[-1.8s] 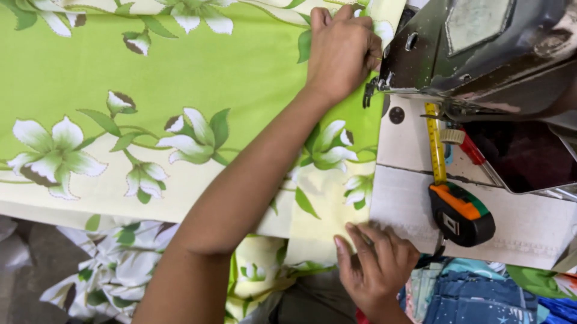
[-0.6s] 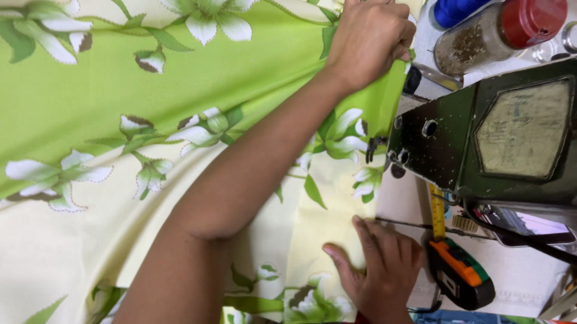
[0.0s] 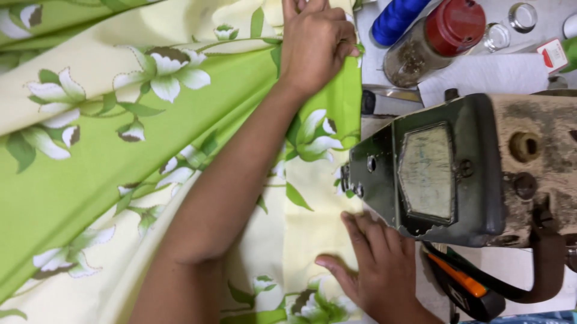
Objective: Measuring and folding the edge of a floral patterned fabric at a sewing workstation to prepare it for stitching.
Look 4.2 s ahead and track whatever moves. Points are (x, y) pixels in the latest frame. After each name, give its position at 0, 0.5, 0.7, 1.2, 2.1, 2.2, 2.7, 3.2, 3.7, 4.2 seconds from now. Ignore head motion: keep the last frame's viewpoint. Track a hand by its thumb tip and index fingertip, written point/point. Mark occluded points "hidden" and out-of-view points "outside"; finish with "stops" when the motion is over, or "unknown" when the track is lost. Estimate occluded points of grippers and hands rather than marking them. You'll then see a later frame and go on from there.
green and cream floral fabric: (176, 153) (178, 130) (168, 134) (166, 189) (194, 179) (175, 175) (179, 199) (171, 199) (165, 194) (159, 194)
black, orange and green tape measure: (467, 288) (467, 288) (467, 288) (467, 288) (467, 288) (467, 288) (467, 288) (467, 288) (510, 302) (444, 263)
left hand: (358, 41)/(353, 47) (353, 22)/(357, 30) (372, 14)/(356, 25) (121, 202)/(92, 158) (117, 205)/(96, 190) (258, 281)/(257, 262) (327, 304)/(323, 296) outside/(346, 289) outside/(348, 290) outside/(349, 292)
right hand: (315, 260)/(345, 215) (319, 253)/(348, 197) (320, 253)/(351, 197) (342, 284)/(334, 264) (362, 293)/(357, 284) (358, 294)/(356, 287) (372, 298)/(364, 295) (447, 300)/(509, 281) (520, 323)/(538, 287) (466, 284)/(457, 245)

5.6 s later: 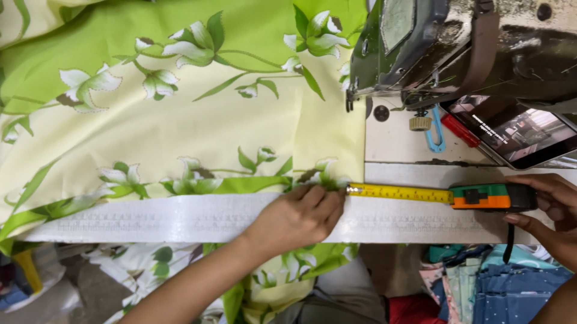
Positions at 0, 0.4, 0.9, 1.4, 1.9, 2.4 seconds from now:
green and cream floral fabric: (185, 90) (189, 86) (185, 90) (186, 88) (181, 86) (178, 75)
black, orange and green tape measure: (492, 196) (489, 196) (498, 199) (435, 205) stops
left hand: (328, 195)/(342, 192) (332, 194)/(343, 191) (339, 198)/(338, 197) (325, 199)/(341, 190) (320, 181)/(342, 178) (325, 158)/(343, 154)
right hand: (507, 212)/(509, 175) (506, 213)/(504, 176) (502, 218)/(524, 183) (346, 222)/(350, 195) (336, 203)/(346, 179) (337, 181)/(348, 156)

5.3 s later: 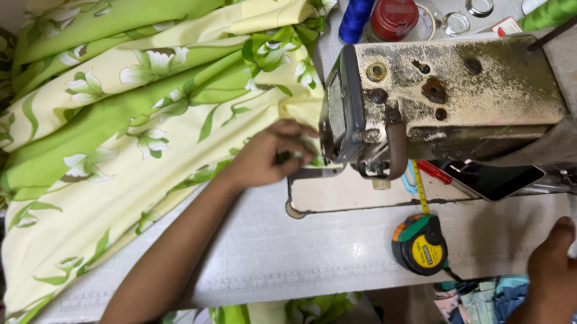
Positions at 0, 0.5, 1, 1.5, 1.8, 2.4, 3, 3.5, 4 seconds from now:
green and cream floral fabric: (158, 126) (148, 134) (147, 138) (141, 157) (143, 158) (140, 156) (181, 213) (203, 206) (177, 254)
light blue thread snips: (409, 178) (409, 178) (379, 191) (342, 216) (330, 177) (333, 181) (418, 187) stops
left hand: (299, 160)/(313, 162) (313, 127)/(315, 128) (300, 108)/(294, 107) (278, 123)/(272, 127) (278, 131)/(273, 134) (272, 134)/(271, 139) outside (269, 264)/(262, 216) (171, 210)/(146, 181)
right hand: (568, 220)/(574, 241) (362, 210)/(382, 181) (381, 199)/(382, 185) (331, 222)/(342, 205) (323, 184)/(342, 179) (327, 192)/(347, 191) (309, 317)/(299, 320) outside outside

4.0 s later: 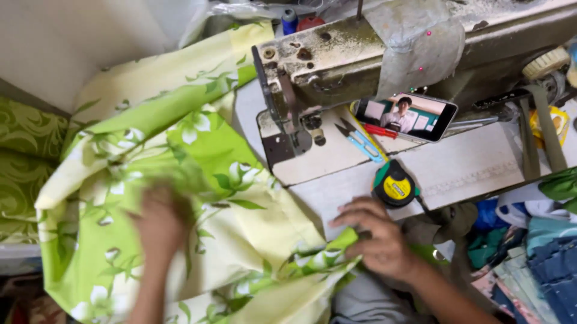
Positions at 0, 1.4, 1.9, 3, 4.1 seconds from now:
green and cream floral fabric: (185, 212) (209, 130) (196, 160) (198, 205) (192, 219)
black, orange and green tape measure: (395, 184) (395, 184) (395, 184) (478, 186) (416, 184)
left hand: (184, 203)/(163, 184) (182, 155)/(171, 129) (155, 180)/(144, 154) (316, 253)/(304, 235) (306, 247)/(303, 248)
right hand: (349, 252)/(345, 259) (328, 215)/(320, 207) (310, 223)/(299, 216) (488, 187)/(490, 180) (423, 191)/(404, 170)

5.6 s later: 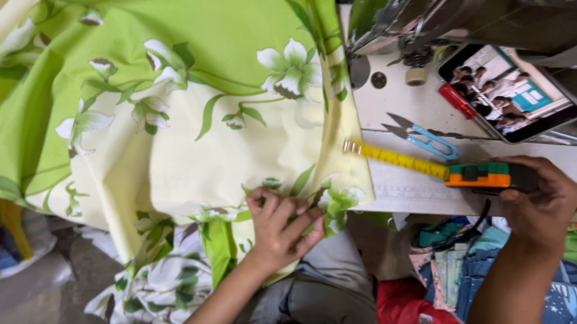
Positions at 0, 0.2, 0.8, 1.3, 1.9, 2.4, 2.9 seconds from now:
green and cream floral fabric: (180, 121) (199, 112) (222, 108) (218, 107) (211, 113) (200, 122) (197, 128)
black, orange and green tape measure: (491, 176) (491, 186) (454, 185) stops
left hand: (322, 212)/(319, 213) (336, 215)/(325, 216) (378, 217)/(374, 221) (391, 225)/(396, 210) (386, 223)/(394, 211) (364, 225)/(359, 219) (355, 227)/(353, 223)
right hand: (503, 191)/(507, 159) (472, 189)/(512, 181) (410, 238)/(407, 216) (388, 221)/(400, 202) (371, 219)/(403, 211) (369, 219)/(374, 210) (371, 218)/(360, 214)

